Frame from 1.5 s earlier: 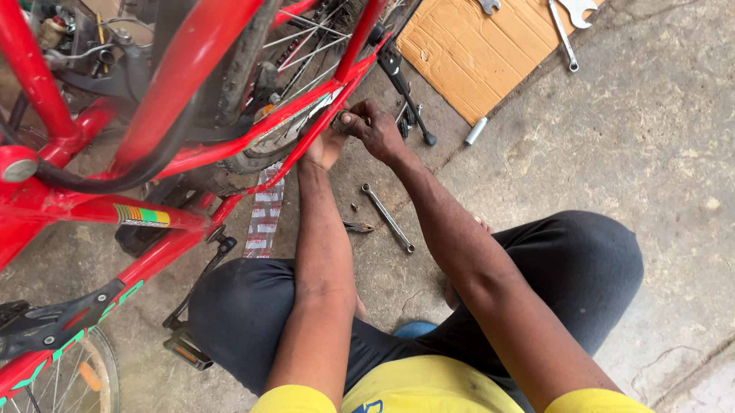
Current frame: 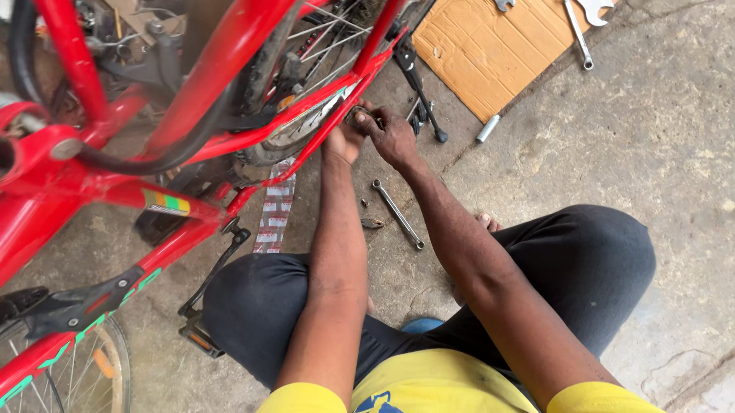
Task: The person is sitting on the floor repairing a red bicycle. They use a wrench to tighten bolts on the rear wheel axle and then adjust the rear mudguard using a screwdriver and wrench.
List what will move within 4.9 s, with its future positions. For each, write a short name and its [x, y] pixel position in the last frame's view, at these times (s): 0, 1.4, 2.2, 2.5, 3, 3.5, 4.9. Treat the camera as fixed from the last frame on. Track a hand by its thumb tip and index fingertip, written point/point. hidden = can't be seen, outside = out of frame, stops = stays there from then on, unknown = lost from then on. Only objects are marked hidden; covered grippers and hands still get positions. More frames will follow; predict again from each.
silver socket tube: [488, 128] [488, 128] [461, 85] [440, 70] [419, 62] [425, 67] [423, 66]
left hand: [337, 97]/[355, 99] [436, 138]/[430, 137] [419, 77]/[418, 83] [412, 69]/[418, 59] [412, 69]/[419, 66] [420, 61]/[415, 64] [421, 63]/[417, 72]
right hand: [357, 117]/[370, 118] [453, 143]/[459, 133] [454, 103]/[466, 93] [451, 83]/[454, 68] [440, 77]/[435, 75] [431, 83]/[432, 73] [423, 86]/[434, 76]

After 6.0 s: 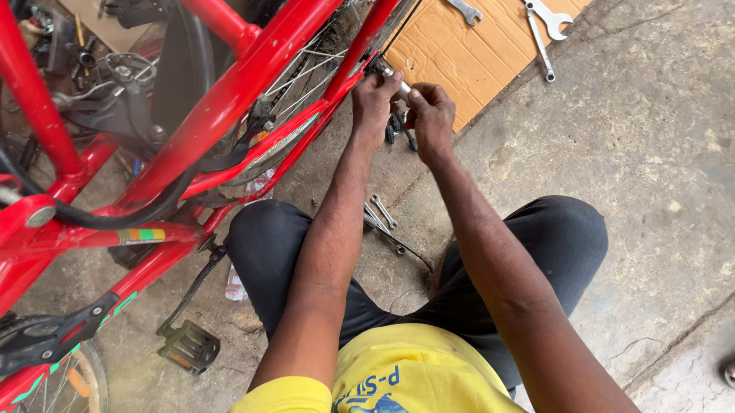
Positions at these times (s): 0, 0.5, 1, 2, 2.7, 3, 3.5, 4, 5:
left hand: [398, 76]/[397, 87] [399, 83]/[402, 85] [398, 84]/[405, 85] [404, 86]/[401, 87] [405, 78]/[397, 85] [404, 81]/[403, 85] [406, 82]/[408, 79] [410, 74]/[411, 76] [407, 47]/[418, 50]
right hand: [415, 94]/[411, 94] [404, 104]/[409, 93] [411, 97]/[416, 92] [425, 92]/[412, 99] [416, 98]/[416, 92] [430, 92]/[415, 98] [424, 96]/[415, 98] [418, 85]/[409, 99] [435, 99]/[437, 93]

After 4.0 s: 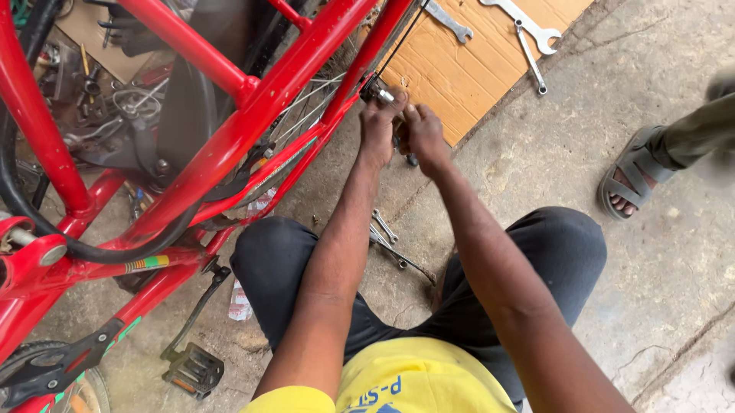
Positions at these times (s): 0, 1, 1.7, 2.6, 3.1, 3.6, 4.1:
red bicycle: [178, 218] [178, 218] [178, 218] [178, 218] [173, 223] [142, 221] [54, 408]
silver socket tube: [390, 101] [403, 97] [396, 107] [393, 97] [386, 110] [378, 125] [368, 145]
left hand: [402, 94]/[404, 95] [398, 67]/[409, 69] [394, 77]/[402, 68] [400, 84]/[399, 97] [339, 142]/[315, 134] [342, 151]/[307, 120] [184, 245]/[147, 224]
right hand: [411, 104]/[402, 117] [428, 117]/[429, 111] [436, 114]/[437, 107] [427, 110]/[433, 101] [381, 96]/[384, 93] [370, 97]/[374, 92] [310, 91]/[305, 80]

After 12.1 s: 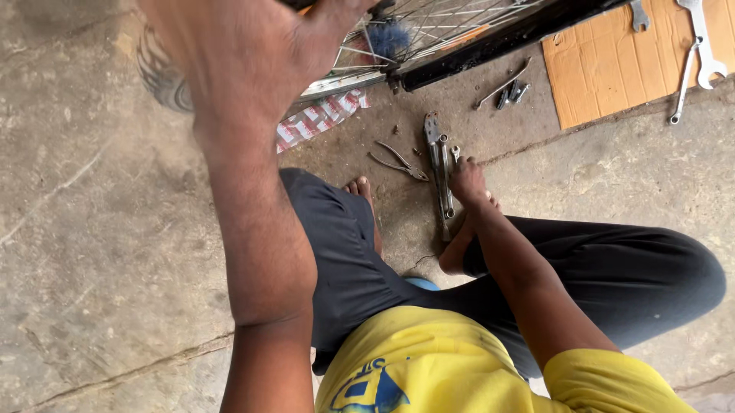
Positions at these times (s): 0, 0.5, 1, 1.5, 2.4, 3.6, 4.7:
red bicycle: [402, 40] outside outside outside outside outside outside
small silver wrench: [457, 161] [493, 124] [556, 59] outside outside outside outside
left hand: outside [428, 42]/[401, 16] [502, 51]/outside [550, 30]/outside [563, 29]/outside [572, 46]/[575, 2] [572, 70]/[570, 10]
right hand: [452, 167]/[459, 163] [455, 167]/[460, 165] [539, 77]/[542, 68] outside outside [729, 4]/outside outside

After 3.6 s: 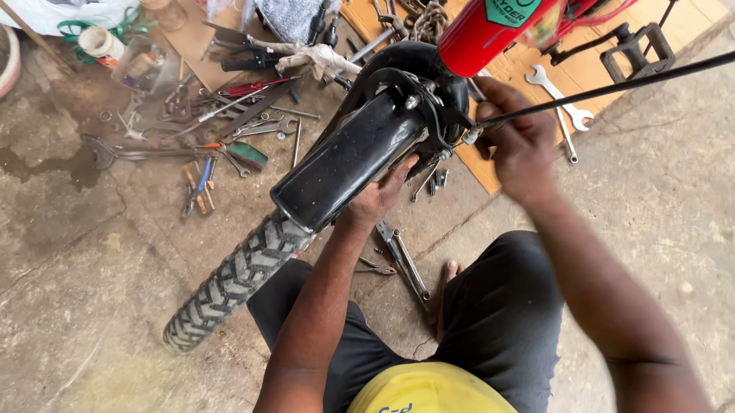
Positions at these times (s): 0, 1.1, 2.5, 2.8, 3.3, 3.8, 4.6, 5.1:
red bicycle: [385, 120] [393, 127] [394, 109] [401, 109] [398, 103] [395, 98] [394, 102] [403, 106]
small silver wrench: [478, 92] [502, 89] [506, 68] [519, 192] [464, 77] [446, 70] [450, 90] [456, 97]
left hand: [413, 160]/[394, 140] [423, 173]/[395, 145] [423, 149]/[411, 132] [428, 152]/[407, 131] [428, 146]/[420, 134] [427, 147]/[416, 138] [429, 151]/[422, 137] [433, 152]/[418, 132]
right hand: [488, 115]/[480, 90] [503, 118]/[487, 93] [523, 92]/[511, 79] [548, 190]/[548, 186] [486, 86]/[489, 77] [470, 55]/[483, 46] [462, 91]/[464, 81] [455, 122]/[457, 84]

